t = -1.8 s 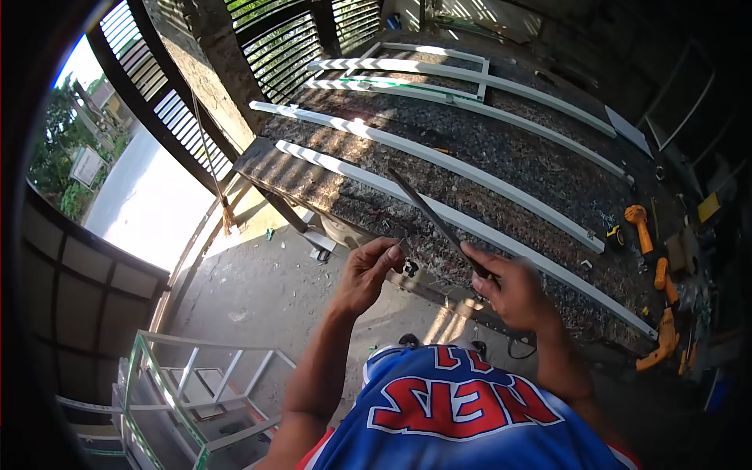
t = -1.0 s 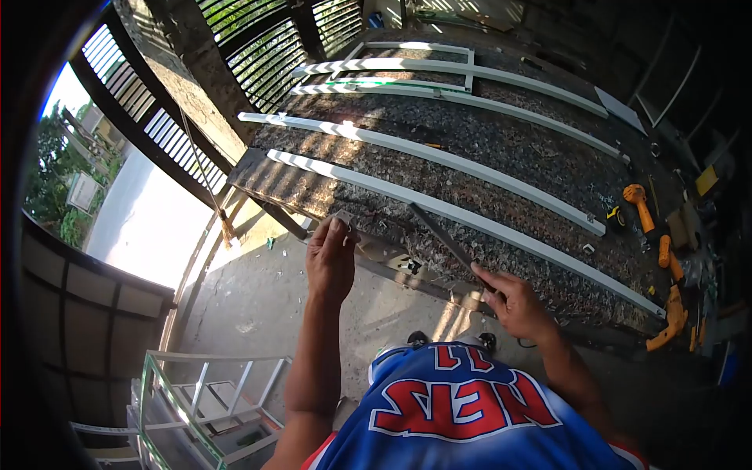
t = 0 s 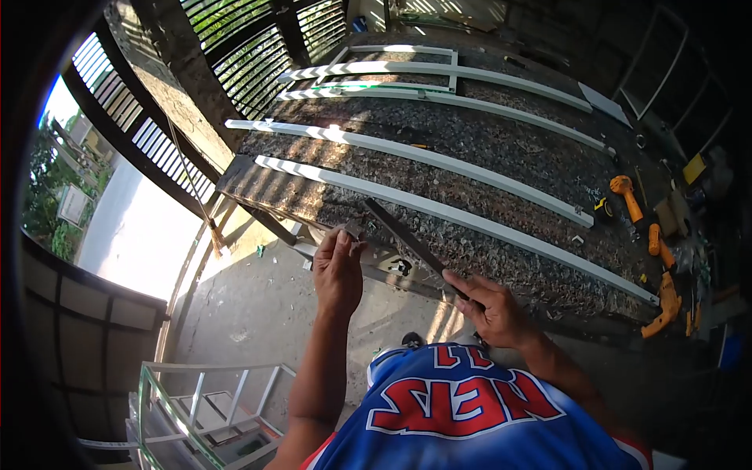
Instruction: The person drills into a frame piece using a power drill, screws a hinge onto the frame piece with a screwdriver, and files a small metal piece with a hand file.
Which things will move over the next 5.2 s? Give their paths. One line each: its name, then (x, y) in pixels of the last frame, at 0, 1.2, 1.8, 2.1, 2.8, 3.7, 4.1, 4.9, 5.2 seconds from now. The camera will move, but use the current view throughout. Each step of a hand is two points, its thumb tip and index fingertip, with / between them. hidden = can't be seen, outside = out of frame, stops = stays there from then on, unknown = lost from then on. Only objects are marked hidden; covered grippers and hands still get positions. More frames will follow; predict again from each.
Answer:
hand file with yellow handle: (423, 254) (392, 229) (450, 265) (422, 235) (435, 249) (439, 252) (447, 249) (438, 236) (442, 250)
small flat metal hinge piece: (353, 230) (382, 235) (344, 221) (414, 246) hidden (400, 227) (426, 234) (434, 249) (401, 221)
left hand: (342, 236)/(351, 228) (369, 231)/(378, 218) (333, 233)/(338, 224) (406, 248)/(413, 242) (402, 230)/(403, 222) (392, 231)/(399, 230) (425, 235)/(428, 239) (433, 254)/(432, 254) (405, 225)/(409, 232)
right hand: (458, 303)/(444, 271) (435, 286)/(421, 252) (477, 308)/(467, 280) (453, 291)/(440, 256) (446, 303)/(439, 259) (466, 299)/(458, 269) (464, 298)/(462, 266) (459, 285)/(452, 255) (472, 292)/(464, 261)

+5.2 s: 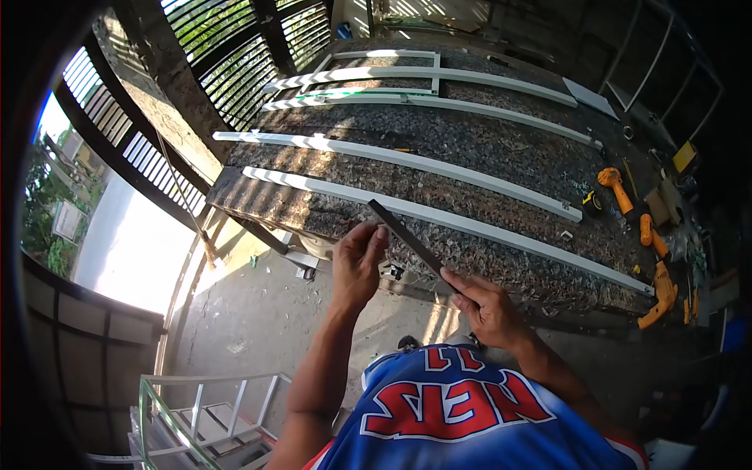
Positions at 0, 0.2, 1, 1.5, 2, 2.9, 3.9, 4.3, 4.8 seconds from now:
hand file with yellow handle: (424, 253) (443, 220) (422, 229) (401, 248) (490, 283) (592, 327) (597, 321) (607, 307) (600, 301)
small flat metal hinge piece: (382, 226) (408, 243) (394, 243) (428, 231) (462, 219) (614, 280) (630, 277) (632, 297) (628, 272)
left hand: (385, 229)/(391, 236) (410, 245)/(412, 253) (386, 247)/(395, 246) (401, 248)/(406, 231) (450, 227)/(465, 223) (611, 278)/(613, 284) (628, 272)/(630, 283) (633, 291)/(632, 301) (632, 275)/(626, 271)
right hand: (457, 293)/(446, 263) (465, 268)/(458, 236) (452, 280)/(441, 248) (436, 298)/(428, 264) (513, 326)/(519, 299) (620, 350)/(614, 327) (626, 346)/(622, 321) (637, 329)/(633, 302) (634, 327)/(622, 301)

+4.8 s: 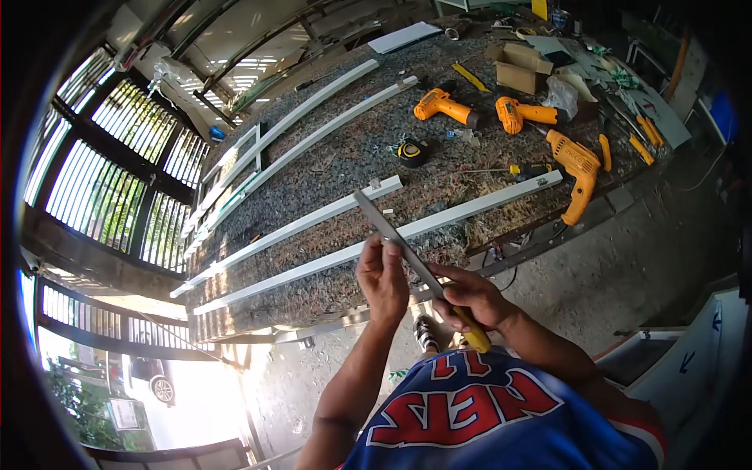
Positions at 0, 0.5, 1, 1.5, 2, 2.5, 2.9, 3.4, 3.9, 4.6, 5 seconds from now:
hand file with yellow handle: (422, 269) (405, 271) (402, 270) (394, 272) (391, 245) (500, 171) (443, 140) stops
small flat metal hinge piece: (387, 240) (345, 241) (363, 250) (352, 254) (336, 271) (322, 286) (361, 275) (355, 251) (350, 273) (411, 203) (492, 169)
left hand: (388, 242)/(393, 236) (335, 244)/(349, 237) (365, 251)/(377, 254) (349, 257)/(366, 256) (374, 251)/(392, 260) (322, 286)/(326, 284) (357, 274)/(364, 277) (351, 252)/(353, 251) (348, 283)/(345, 277) (266, 284)/(264, 281) (279, 272)/(280, 269)
right hand: (451, 288)/(422, 265) (442, 308)/(423, 280) (436, 306)/(411, 278) (429, 311)/(405, 286) (419, 281)/(397, 255) (506, 191)/(506, 168) (452, 130)/(449, 110) (363, 250)/(359, 236) (354, 271)/(347, 265) (407, 208)/(413, 197) (487, 171)/(495, 160)

